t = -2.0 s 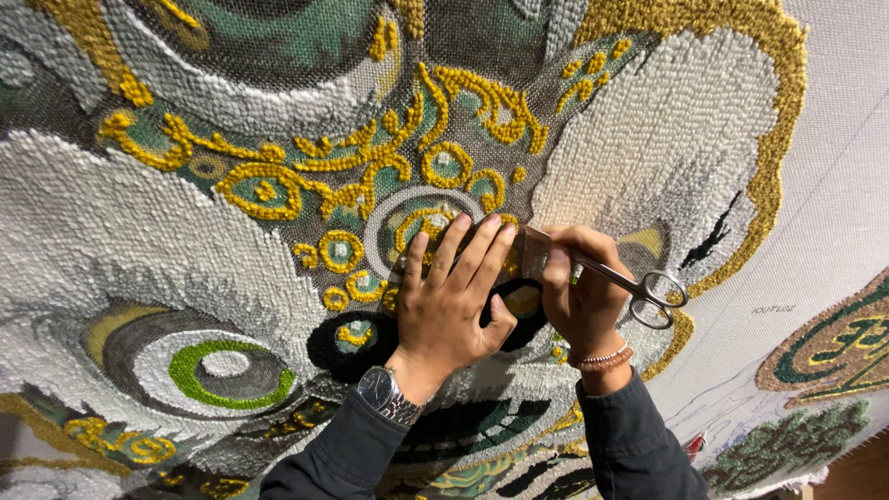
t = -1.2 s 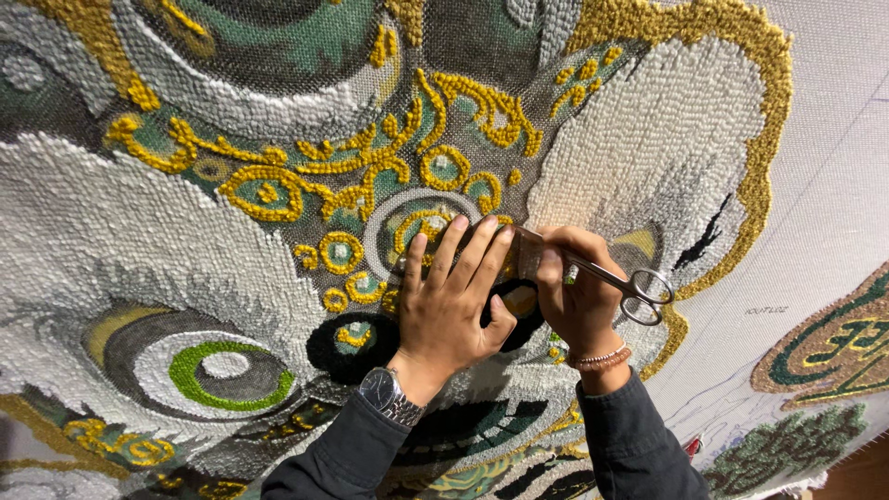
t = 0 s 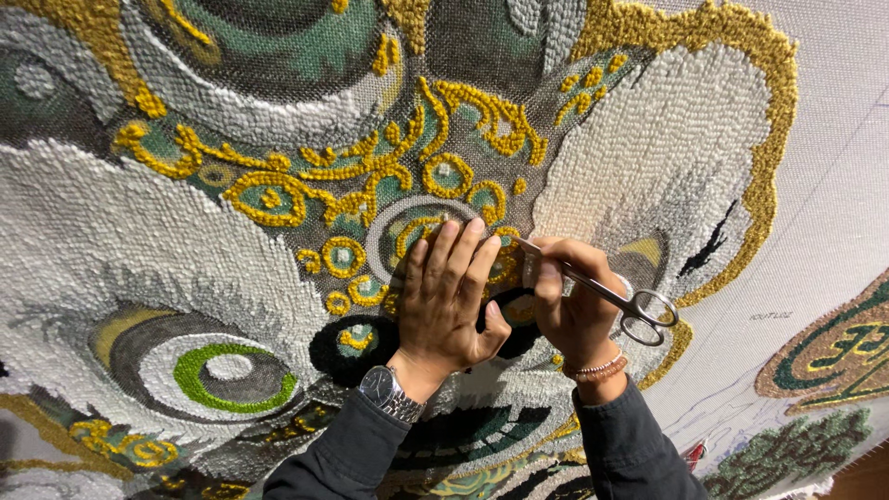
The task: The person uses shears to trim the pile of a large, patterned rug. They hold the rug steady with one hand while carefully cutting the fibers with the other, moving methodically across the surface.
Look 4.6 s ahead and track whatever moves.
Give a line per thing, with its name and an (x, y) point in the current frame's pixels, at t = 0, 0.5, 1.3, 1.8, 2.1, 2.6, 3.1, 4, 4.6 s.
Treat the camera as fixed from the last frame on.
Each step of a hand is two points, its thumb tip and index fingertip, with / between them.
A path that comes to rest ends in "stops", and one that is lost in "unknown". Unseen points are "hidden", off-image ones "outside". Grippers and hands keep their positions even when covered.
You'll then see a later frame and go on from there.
silver metal scissors: (604, 292) (583, 276) (590, 276) (586, 279) (591, 280) (591, 277) (585, 277) (584, 274) (581, 271)
right hand: (545, 263)/(554, 247) (530, 250)/(535, 235) (535, 256)/(542, 238) (532, 255)/(536, 238) (533, 261)/(541, 240) (533, 253)/(542, 238) (531, 254)/(536, 237) (531, 250)/(538, 234) (527, 247)/(533, 235)

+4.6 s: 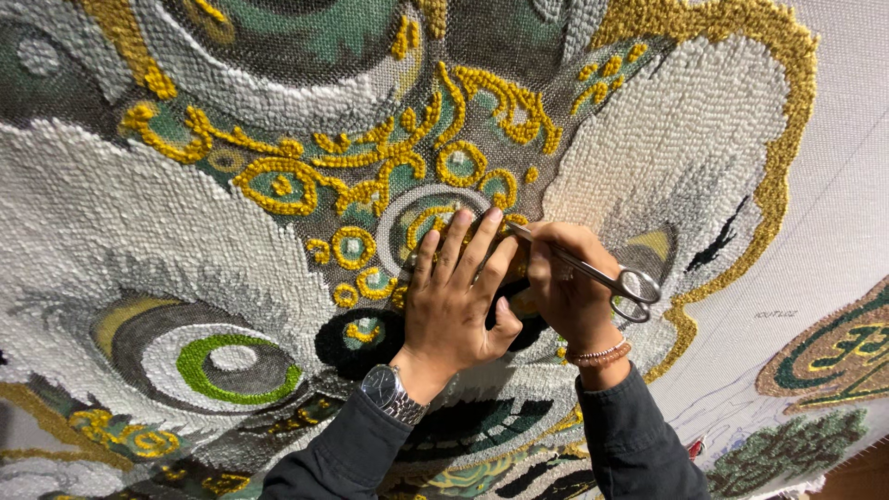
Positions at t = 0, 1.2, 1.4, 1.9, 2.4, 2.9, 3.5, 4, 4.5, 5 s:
silver metal scissors: (592, 271) (603, 271) (597, 268) (603, 272) (609, 277) (605, 279) (601, 279) stops
right hand: (537, 245)/(543, 233) (546, 243)/(552, 230) (541, 247)/(547, 233) (549, 251)/(553, 235) (551, 258)/(557, 238) (545, 268)/(555, 240) (543, 262)/(551, 238) (539, 260)/(547, 239) (536, 265)/(545, 242) (537, 267)/(547, 242)

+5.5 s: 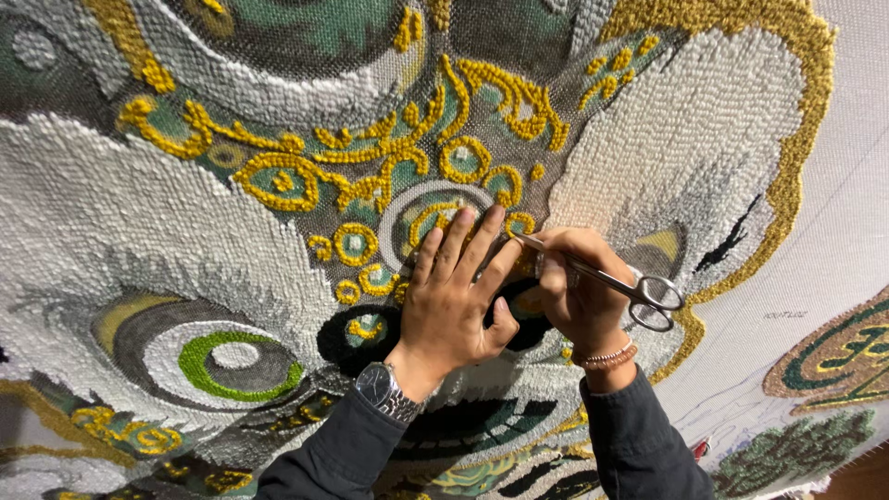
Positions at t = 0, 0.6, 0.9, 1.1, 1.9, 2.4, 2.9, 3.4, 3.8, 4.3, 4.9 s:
right hand: (545, 266)/(553, 241) (535, 259)/(546, 238) (539, 265)/(549, 240) (543, 273)/(550, 241) (538, 260)/(546, 240) (556, 251)/(558, 240) (556, 256)/(556, 246) (554, 274)/(558, 243) (554, 258)/(555, 243) (549, 273)/(556, 240) (549, 269)/(556, 242)

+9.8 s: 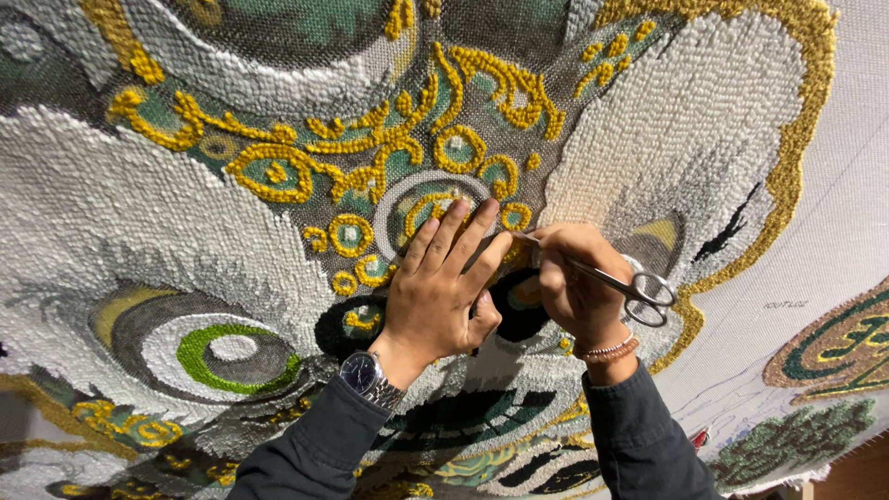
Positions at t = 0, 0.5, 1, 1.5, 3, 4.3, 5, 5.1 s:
right hand: (542, 267)/(550, 242) (537, 266)/(549, 239) (532, 247)/(539, 236) (541, 267)/(550, 239) (547, 258)/(559, 243) (551, 267)/(563, 242) (544, 258)/(557, 241) (558, 257)/(565, 242)

